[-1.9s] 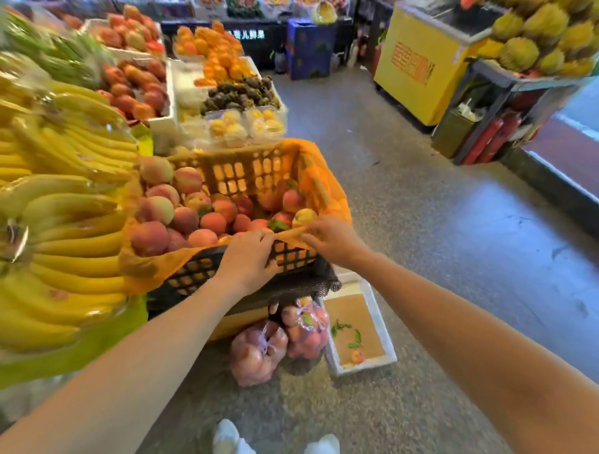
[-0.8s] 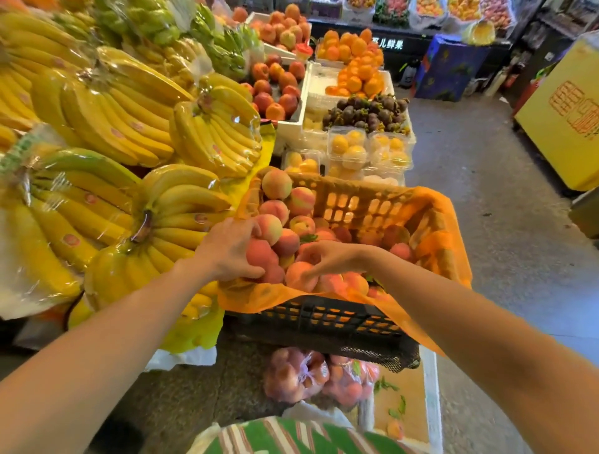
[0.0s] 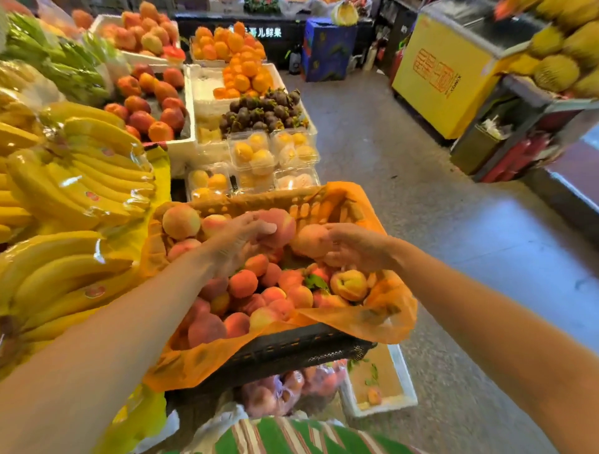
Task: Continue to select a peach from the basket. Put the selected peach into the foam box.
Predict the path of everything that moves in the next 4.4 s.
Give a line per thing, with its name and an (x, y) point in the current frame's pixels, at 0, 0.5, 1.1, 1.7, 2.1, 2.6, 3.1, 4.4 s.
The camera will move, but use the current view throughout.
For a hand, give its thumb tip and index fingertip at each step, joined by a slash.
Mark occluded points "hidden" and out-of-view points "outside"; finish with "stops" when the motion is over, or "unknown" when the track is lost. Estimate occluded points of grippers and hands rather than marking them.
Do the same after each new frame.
large red peach: (277, 227) (275, 233) (286, 230) (264, 250) (264, 242) (297, 235) (374, 257) (443, 394)
small orange-red peach: (313, 241) (326, 268) (323, 283) stops
yellow peach with dark spot: (181, 221) (181, 221) (181, 221) (187, 219) (192, 215) (261, 229) (339, 239) (394, 378)
left hand: (278, 230)/(283, 220) (278, 252)/(286, 226) (288, 253)/(293, 217) (195, 230)/(176, 205) (203, 224)/(183, 201) (249, 202)/(265, 214) (344, 255)/(351, 237) (426, 395)/(417, 374)
right hand: (315, 238)/(307, 236) (326, 274)/(315, 257) (286, 241)/(286, 222) (258, 260)/(260, 241) (258, 254)/(263, 234) (294, 230)/(293, 229) (371, 255)/(372, 247) (440, 396)/(445, 391)

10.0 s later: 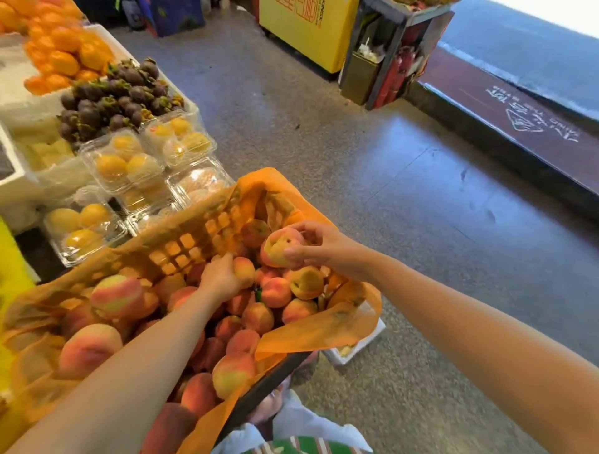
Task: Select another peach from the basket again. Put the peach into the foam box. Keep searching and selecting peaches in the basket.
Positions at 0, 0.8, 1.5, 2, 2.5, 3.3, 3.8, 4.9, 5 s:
blemished pink-yellow peach: (284, 246) (340, 258) (449, 306) (405, 323) (360, 322) (346, 318) stops
left hand: (253, 276)/(235, 261) (344, 304)/(326, 261) (429, 329)/(425, 302) (380, 338)/(373, 324) (340, 332)/(333, 318) (341, 327)/(336, 320) (405, 312)/(405, 303) (276, 418)/(285, 383) (248, 413)/(256, 388)
right hand: (283, 252)/(283, 235) (337, 277)/(342, 247) (455, 323)/(457, 301) (411, 332)/(412, 317) (359, 328)/(362, 316) (352, 318)/(350, 310) (413, 299)/(407, 295) (336, 316)/(344, 312) (319, 311)/(330, 307)

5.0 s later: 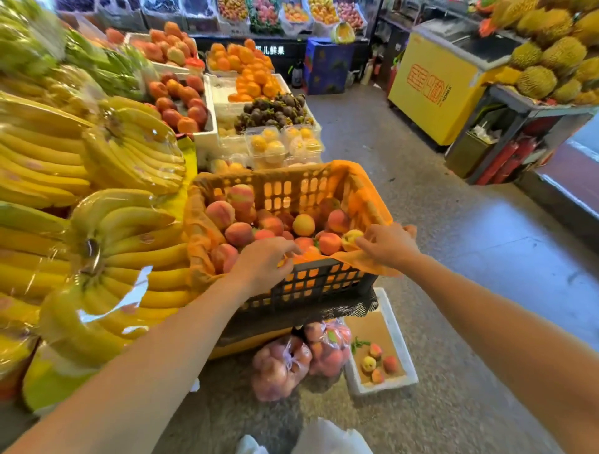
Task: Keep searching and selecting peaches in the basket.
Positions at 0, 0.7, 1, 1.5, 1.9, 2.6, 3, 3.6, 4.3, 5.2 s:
large pink and pale green peach: (220, 214) (225, 208) (223, 210) (239, 169) (270, 182) (280, 188) (294, 192) (324, 198) (312, 201) (312, 201)
small red peach: (265, 236) (265, 236) (263, 240) (279, 196) (312, 185) (331, 206) (310, 198) stops
large pink-yellow peach: (241, 197) (241, 197) (241, 197) (241, 197) (241, 197) (241, 197) (241, 197) (243, 195) (246, 193) (328, 197)
left hand: (292, 257)/(302, 250) (226, 224)/(221, 198) (228, 225)/(223, 197) (241, 168)/(241, 168) (274, 171)/(279, 180) (286, 179)/(286, 188) (290, 176)/(294, 187) (263, 184)/(262, 180) (252, 201)/(242, 181) (331, 190)/(338, 200)
right hand: (356, 235)/(365, 243) (268, 233)/(259, 219) (262, 252)/(252, 229) (280, 191)/(278, 199) (312, 178)/(306, 190) (340, 228)/(329, 214) (315, 200)/(314, 195) (322, 207)/(327, 189) (319, 204)/(318, 197) (352, 212)/(361, 186)

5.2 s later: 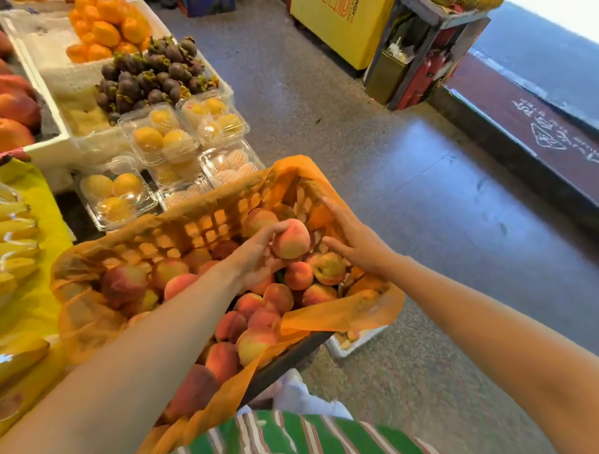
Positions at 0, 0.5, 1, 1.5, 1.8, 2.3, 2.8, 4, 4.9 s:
large pink-yellow peach: (291, 239) (307, 246) stops
yellow peach with red blush: (256, 345) (256, 345) (256, 345) (254, 345) (258, 269) (289, 228) (288, 219) hidden (287, 212)
dusky red peach: (183, 287) (183, 287) (187, 286) (191, 285) (210, 255) (219, 240) (225, 236) (307, 214) (307, 215)
left hand: (292, 225)/(301, 229) (317, 254)/(306, 225) (205, 299)/(197, 261) (204, 302)/(197, 268) (203, 251)/(218, 249) (217, 220)/(231, 225) (223, 215)/(228, 226) (311, 205)/(299, 190) (226, 325)/(227, 307)
right hand: (322, 238)/(324, 197) (324, 240)/(325, 198) (252, 312)/(243, 297) (256, 353)/(241, 333) (259, 250)/(248, 267) (283, 232)/(281, 216) (291, 232)/(284, 205) (326, 219)/(322, 198) (266, 315)/(253, 306)

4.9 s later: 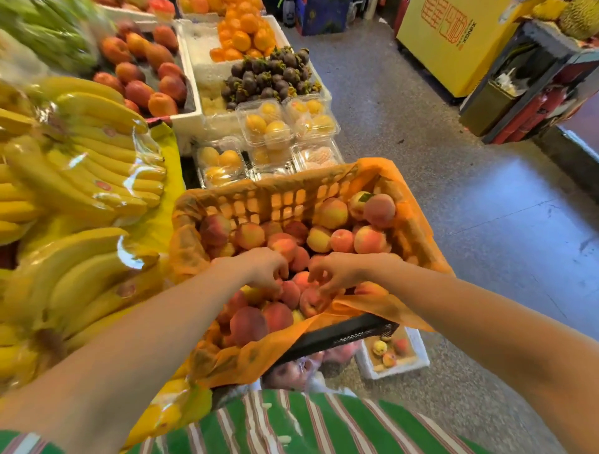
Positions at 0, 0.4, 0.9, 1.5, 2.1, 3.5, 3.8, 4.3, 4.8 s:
creased red peach: (314, 300) (312, 303) (334, 264) (368, 240) (402, 279) stops
small dark pink peach: (288, 294) (288, 293) (299, 271) (324, 244) (347, 266) (344, 303) stops
red-orange peach with yellow patch: (282, 246) (282, 246) hidden hidden hidden (284, 251) (283, 248) (285, 248) (308, 239)
orange-yellow peach: (250, 236) (250, 236) (250, 236) (250, 236) (250, 236) hidden hidden hidden (275, 231)
left hand: (284, 287)/(287, 274) (292, 302)/(296, 278) (307, 272)/(300, 271) (332, 235)/(343, 237) (355, 268)/(352, 257) (282, 252)/(282, 238) (276, 253)/(279, 232) (249, 234)/(259, 218) (285, 242)/(275, 217)
right hand: (318, 291)/(308, 281) (317, 312)/(302, 288) (329, 257)/(328, 258) (376, 243)/(356, 228) (411, 284)/(387, 268) (332, 251)/(326, 247) (299, 260)/(295, 237) (283, 264)/(287, 236) (310, 250)/(306, 226)

